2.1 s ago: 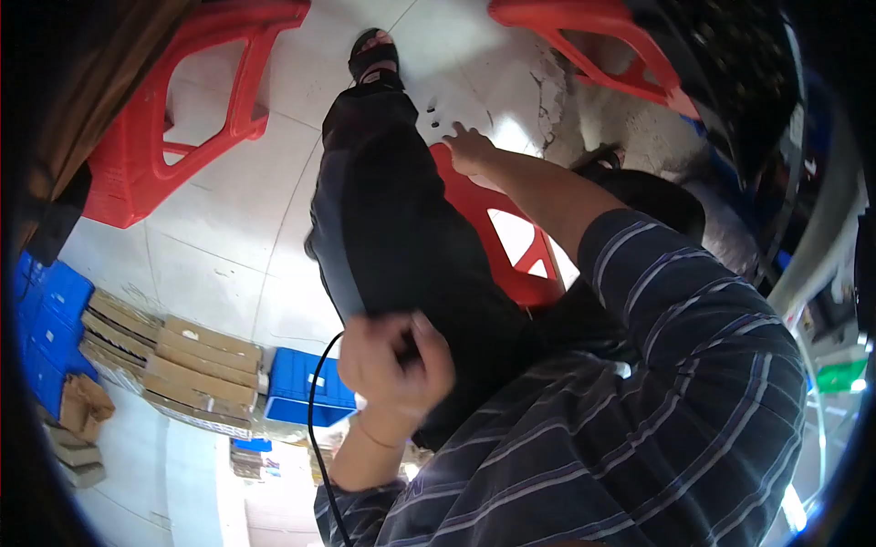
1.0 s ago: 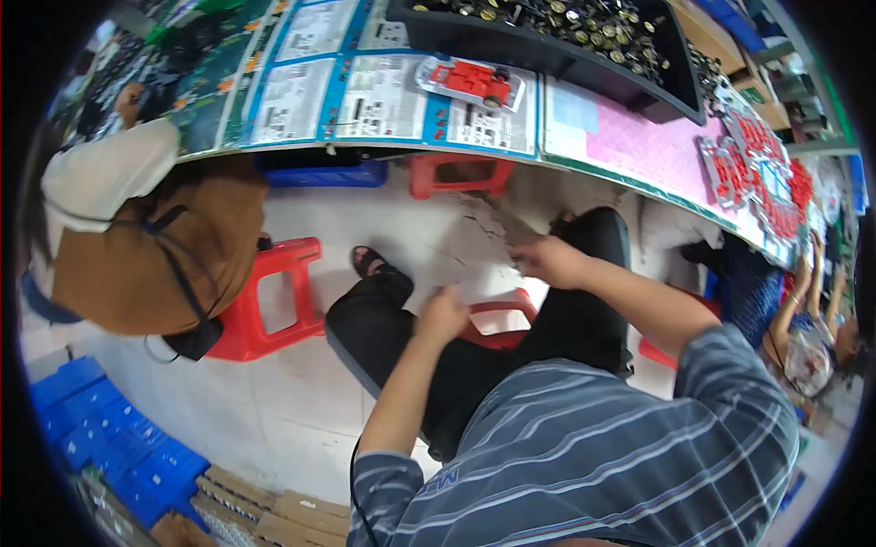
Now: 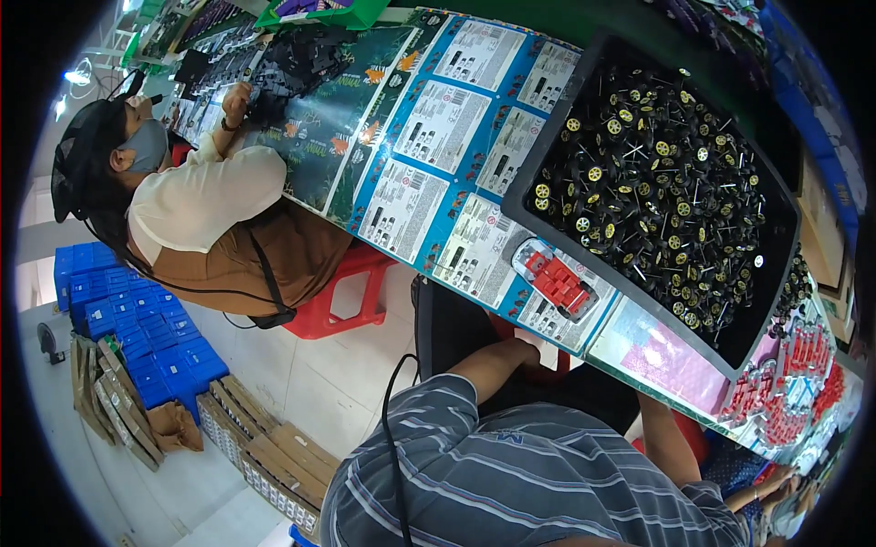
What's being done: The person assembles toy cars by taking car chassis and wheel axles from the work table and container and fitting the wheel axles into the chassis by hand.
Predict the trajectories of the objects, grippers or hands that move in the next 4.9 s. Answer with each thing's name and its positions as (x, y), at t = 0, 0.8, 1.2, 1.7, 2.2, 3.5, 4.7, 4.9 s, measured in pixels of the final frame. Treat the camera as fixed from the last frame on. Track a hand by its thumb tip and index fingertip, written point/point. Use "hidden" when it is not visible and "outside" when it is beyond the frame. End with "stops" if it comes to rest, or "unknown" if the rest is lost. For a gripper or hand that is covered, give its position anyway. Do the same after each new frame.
red and white toy car chassis: (554, 279) (554, 279) (559, 263) (571, 374) (565, 409) (562, 400) stops
wheel axle with black wheels: hidden hidden (603, 413) (597, 418) (591, 428) (587, 421) stops
left hand: (550, 348)/(547, 337) (534, 306)/(532, 307) (558, 250)/(540, 250) (557, 355)/(564, 339) (558, 389)/(568, 362) (555, 384)/(555, 349) stops
right hand: (625, 370)/(632, 352) (633, 367)/(648, 361) (585, 414)/(607, 398) (566, 417)/(615, 406) (557, 430)/(608, 410) (560, 420)/(600, 406) unknown

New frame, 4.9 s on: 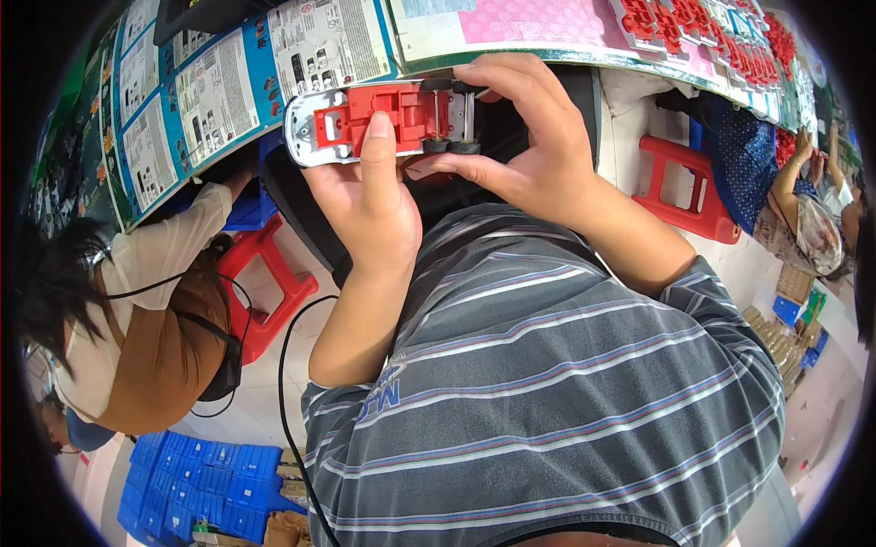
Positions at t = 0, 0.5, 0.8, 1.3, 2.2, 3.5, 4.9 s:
red and white toy car chassis: (382, 120) (377, 123) (375, 126) (335, 39) (341, 37) (345, 53) (376, 93)
wheel axle with black wheels: (464, 116) (462, 119) (459, 119) (481, 89) (433, 141) (408, 62) (462, 93)
left hand: (370, 124)/(334, 93) (366, 123)/(328, 95) (367, 126)/(328, 97) (338, 31)/(332, 33) (430, 114)/(412, 103) (321, 64)/(324, 55) (372, 101)/(372, 80)
right hand: (448, 166)/(462, 74) (448, 170)/(463, 75) (445, 171)/(456, 78) (462, 142)/(482, 43) (448, 201)/(431, 98) (397, 102)/(420, 35) (450, 125)/(436, 53)

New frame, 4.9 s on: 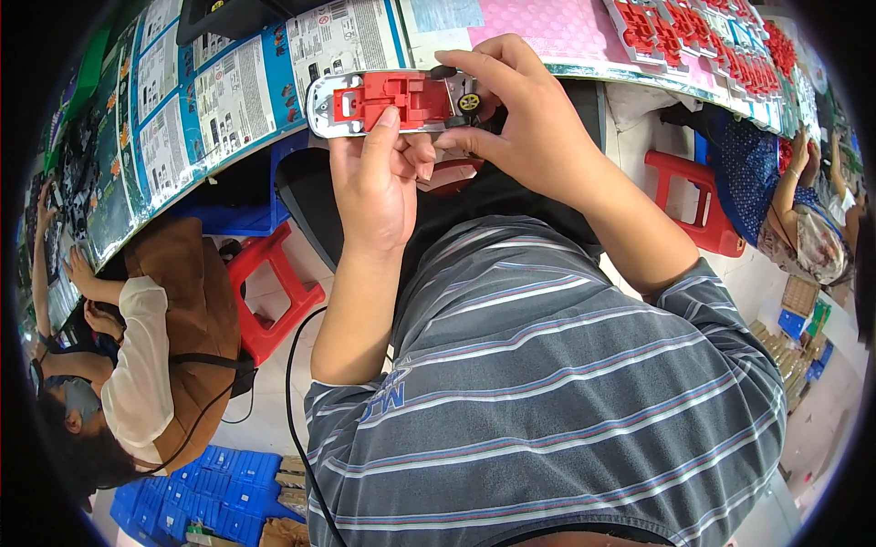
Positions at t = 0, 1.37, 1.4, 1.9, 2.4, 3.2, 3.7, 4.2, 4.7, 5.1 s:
red and white toy car chassis: (389, 101) (391, 114) (392, 113) (395, 117) (383, 118) (403, 123) (370, 126) (386, 155) (364, 140) (353, 133)
wheel axle with black wheels: (469, 104) hidden hidden hidden hidden hidden (525, 131) (514, 140) (500, 134) (485, 128)
left hand: (385, 109)/(385, 89) (386, 124)/(395, 102) (387, 124)/(396, 102) (389, 126)/(396, 104) (377, 124)/(381, 102) (404, 123)/(413, 101) (360, 129)/(363, 90) (385, 152)/(395, 131) (364, 138)/(374, 129) (348, 137)/(348, 99)
right hand: (458, 134)/(445, 65) (444, 150)/(442, 79) (443, 150)/(442, 78) (454, 158)/(446, 85) (440, 158)/(428, 83) (455, 161)/(444, 87) (478, 165)/(474, 75) (494, 169)/(470, 106) (488, 121)/(484, 123) (455, 154)/(433, 98)

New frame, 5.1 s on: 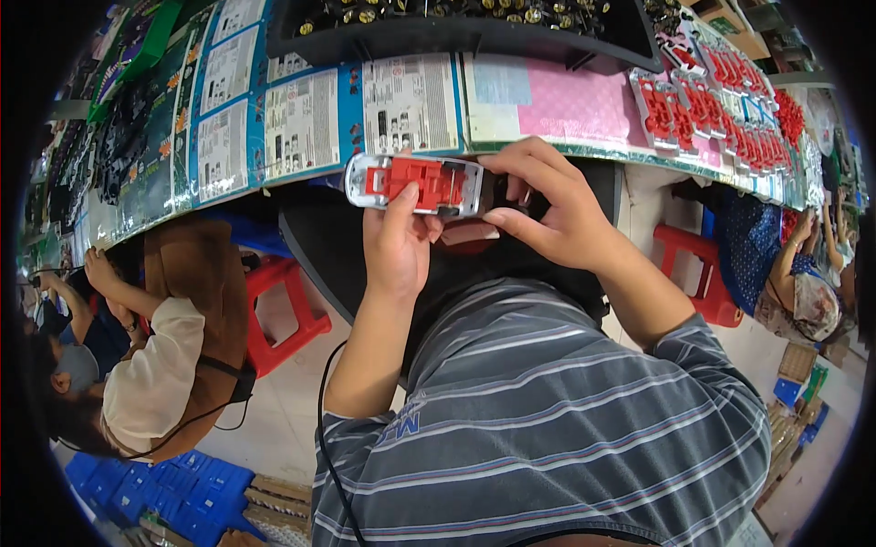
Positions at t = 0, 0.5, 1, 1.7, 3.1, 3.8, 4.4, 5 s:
red and white toy car chassis: (415, 185) (423, 189) (428, 187) (435, 187) (435, 197) (445, 172) (438, 170) (459, 163)
wheel axle with black wheels: (527, 200) hidden hidden (491, 159) (608, 144) hidden hidden hidden
left hand: (408, 186)/(409, 152) (419, 192)/(420, 155) (422, 190)/(426, 159) (437, 189)/(436, 159) (437, 197)/(433, 168) (445, 171)/(442, 146) (443, 165)/(440, 145) (459, 165)/(458, 145)
right hand: (499, 219)/(489, 168) (485, 229)/(468, 175) (500, 162)/(502, 123) (491, 190)/(504, 129) (589, 163)/(606, 128) outside outside (608, 4)/outside

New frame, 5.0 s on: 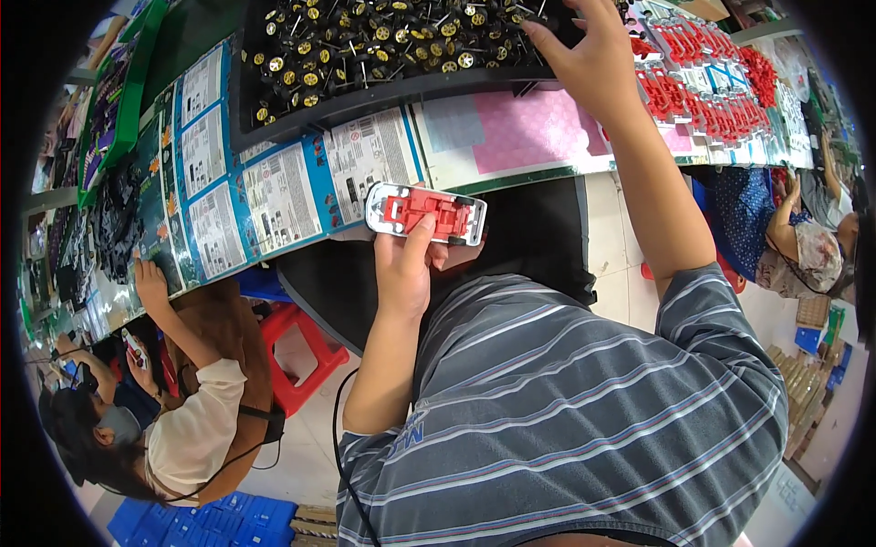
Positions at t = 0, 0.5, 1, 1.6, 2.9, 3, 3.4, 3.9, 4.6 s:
red and white toy car chassis: (426, 213) (433, 220) (419, 235) (417, 240) (415, 237) (415, 236) (397, 227) (380, 207) (376, 201)
wheel axle with black wheels: (542, 11) (416, 221) (455, 233) hidden (468, 241) (468, 239) (524, 187) hidden hidden
left hand: (424, 218)/(423, 194) (446, 231)/(445, 213) (423, 240)/(420, 215) (414, 244)/(410, 214) (412, 239)/(413, 221) (412, 241)/(411, 216) (394, 228)/(391, 201) (379, 211)/(380, 198) (373, 202)/(376, 191)
right hand: (537, 26)/outside (422, 253)/(418, 186) (461, 262)/(455, 201) unknown

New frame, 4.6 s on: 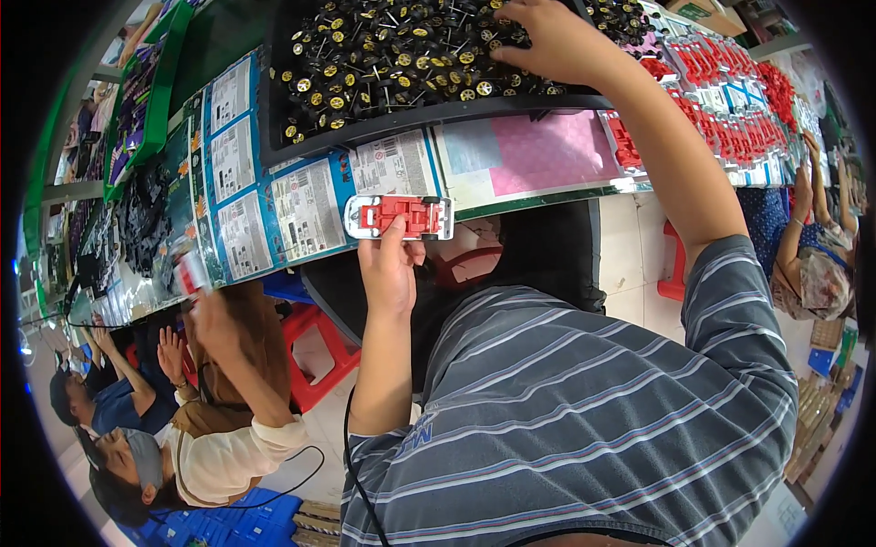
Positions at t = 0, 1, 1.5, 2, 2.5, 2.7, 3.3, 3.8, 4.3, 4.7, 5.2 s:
red and white toy car chassis: (398, 217) (407, 213) (409, 214) (425, 222) (421, 239) (398, 270) (346, 301) (370, 282) (374, 305) (371, 352) (369, 344)
wheel axle with black wheels: hidden hidden (413, 164) (400, 233) (396, 238) (366, 269) (320, 309) (341, 285) (350, 307) (346, 362) (337, 357)
left hand: (396, 219)/(398, 208) (405, 216)/(409, 205) (409, 218)/(410, 205) (444, 245)/(447, 231) (429, 249)/(431, 236) (398, 274)/(400, 259) (339, 306)/(336, 294) (363, 282)/(361, 264) (372, 304)/(367, 290) (361, 356)/(355, 340) (359, 351)/(355, 335)
right hand: (504, 53)/(507, 9) (374, 40)/(353, 30) (411, 199)/(404, 136) (400, 266)/(394, 205) (417, 258)/(413, 209) (453, 212)/(465, 211) (458, 244)/(459, 245) (469, 226)/(470, 230) (490, 346)/(499, 341) (524, 288)/(532, 289) (535, 284)/(540, 273)

